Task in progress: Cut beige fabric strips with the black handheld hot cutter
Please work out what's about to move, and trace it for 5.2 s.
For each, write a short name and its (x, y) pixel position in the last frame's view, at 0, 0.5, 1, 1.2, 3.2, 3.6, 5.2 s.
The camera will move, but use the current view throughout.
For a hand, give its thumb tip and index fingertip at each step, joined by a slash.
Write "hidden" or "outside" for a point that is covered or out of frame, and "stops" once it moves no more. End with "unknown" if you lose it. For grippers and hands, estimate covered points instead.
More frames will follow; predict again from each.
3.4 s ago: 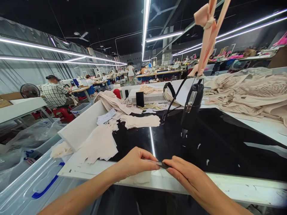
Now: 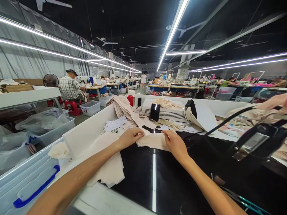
beige fabric piece: (108, 164) (108, 164) (108, 164) (108, 164) (98, 170) (149, 198) (166, 175)
left hand: (143, 135)/(144, 136) (142, 138)/(142, 141) (150, 140)/(150, 134) (148, 140)/(147, 133) (112, 147)/(113, 148) (141, 189)/(140, 193) (137, 163)/(134, 165)
right hand: (166, 134)/(160, 133) (166, 141)/(161, 141) (160, 144)/(155, 139) (160, 144)/(156, 139) unknown

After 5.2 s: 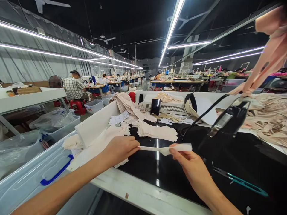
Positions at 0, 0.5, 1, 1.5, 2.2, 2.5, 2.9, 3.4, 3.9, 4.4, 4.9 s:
black handheld hot cutter: (223, 130) (223, 130) (223, 130) (206, 125) (190, 125) (190, 126) (189, 125) stops
beige fabric piece: (159, 149) (160, 172) (153, 179) (148, 178) (148, 182) (147, 181) stops
left hand: (139, 150)/(136, 152) (161, 171)/(162, 170) (174, 186)/(174, 187) (185, 186)/(177, 186) (185, 191)/(181, 188) (183, 188)/(180, 187) (182, 189)/(180, 187) (180, 189)/(180, 185) (183, 189)/(180, 183) (181, 188)/(180, 182) (181, 187)/(180, 180)

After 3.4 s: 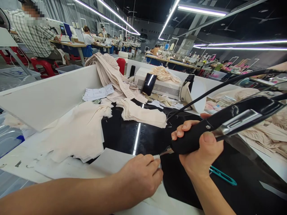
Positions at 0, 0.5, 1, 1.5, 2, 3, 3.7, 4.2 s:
black handheld hot cutter: (223, 124) (225, 124) (224, 125) (224, 126) (225, 125) (236, 129) hidden hidden
beige fabric piece: (124, 165) (123, 165) (123, 165) (123, 165) (122, 165) (119, 163) (134, 154) (126, 151)
left hand: (157, 174)/(158, 171) (161, 176)/(158, 169) (159, 174)/(158, 168) (158, 173)/(159, 167) (157, 173)/(158, 167) (154, 173)/(154, 167) (147, 147)/(149, 142) (161, 183)/(162, 171)
right hand: (202, 127)/(201, 116) (205, 126)/(204, 116) (203, 128)/(201, 118) (201, 128)/(199, 119) (199, 127)/(202, 117) (182, 126)/(187, 123) (220, 137)/(220, 127) (220, 142)/(222, 134)

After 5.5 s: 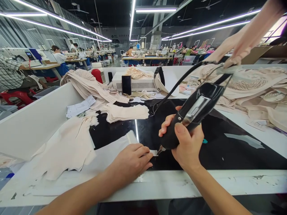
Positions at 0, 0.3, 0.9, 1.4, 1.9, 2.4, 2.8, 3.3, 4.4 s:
black handheld hot cutter: (191, 115) (195, 114) (192, 113) (192, 116) (191, 117) (202, 115) (187, 109) (181, 111) (190, 115)
right hand: (173, 121)/(176, 114) (176, 117)/(180, 112) (173, 117)/(177, 112) (176, 122)/(178, 115) (173, 121)/(178, 113) (179, 122)/(185, 111) (170, 115)/(174, 111) (165, 116)/(172, 109) (171, 120)/(177, 110)

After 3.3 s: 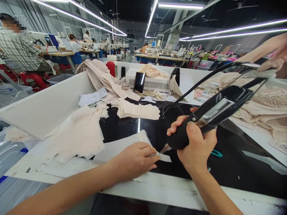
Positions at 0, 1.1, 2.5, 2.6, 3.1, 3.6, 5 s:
black handheld hot cutter: (207, 117) (219, 123) (203, 114) (200, 114) (183, 111) (173, 111) (187, 115)
beige fabric piece: (127, 148) (127, 147) (134, 162) (133, 161) (130, 160) stops
left hand: (157, 166)/(159, 159) (157, 166)/(159, 160) (146, 144)/(151, 141) (150, 148)/(156, 141) (145, 155)/(150, 142) (143, 153)/(148, 145) (145, 155)/(146, 146)
right hand: (187, 120)/(194, 114) (194, 126)/(200, 116) (187, 114)/(189, 115) (184, 113)/(187, 115) (169, 113)/(172, 112) (159, 114)/(166, 112) (172, 115)/(175, 116)

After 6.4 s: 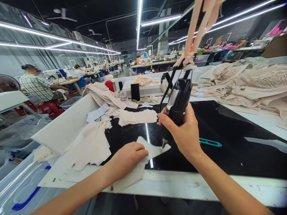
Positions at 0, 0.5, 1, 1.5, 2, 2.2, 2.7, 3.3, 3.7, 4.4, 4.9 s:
black handheld hot cutter: (178, 103) (180, 115) (194, 119) (190, 118) (167, 107) (165, 107) (167, 107) (173, 109) (176, 111) (170, 112) (176, 115)
left hand: (143, 155)/(148, 158) (144, 143)/(150, 143) (147, 145)/(150, 145) (145, 147)/(150, 146) (144, 147)/(149, 145) (144, 147)/(149, 145) (144, 147)/(149, 145) (144, 147)/(149, 145) (149, 151)/(151, 152) (146, 154)/(151, 154) (146, 154)/(152, 154)
right hand: (157, 114)/(169, 111) (159, 119)/(170, 115) (169, 123)/(181, 117) (169, 121)/(181, 113) (153, 109)/(162, 108) (152, 110)/(160, 108) (153, 110)/(161, 109) (157, 110)/(166, 109) (159, 112)/(169, 110) (153, 115)/(163, 112) (158, 117)/(167, 113)

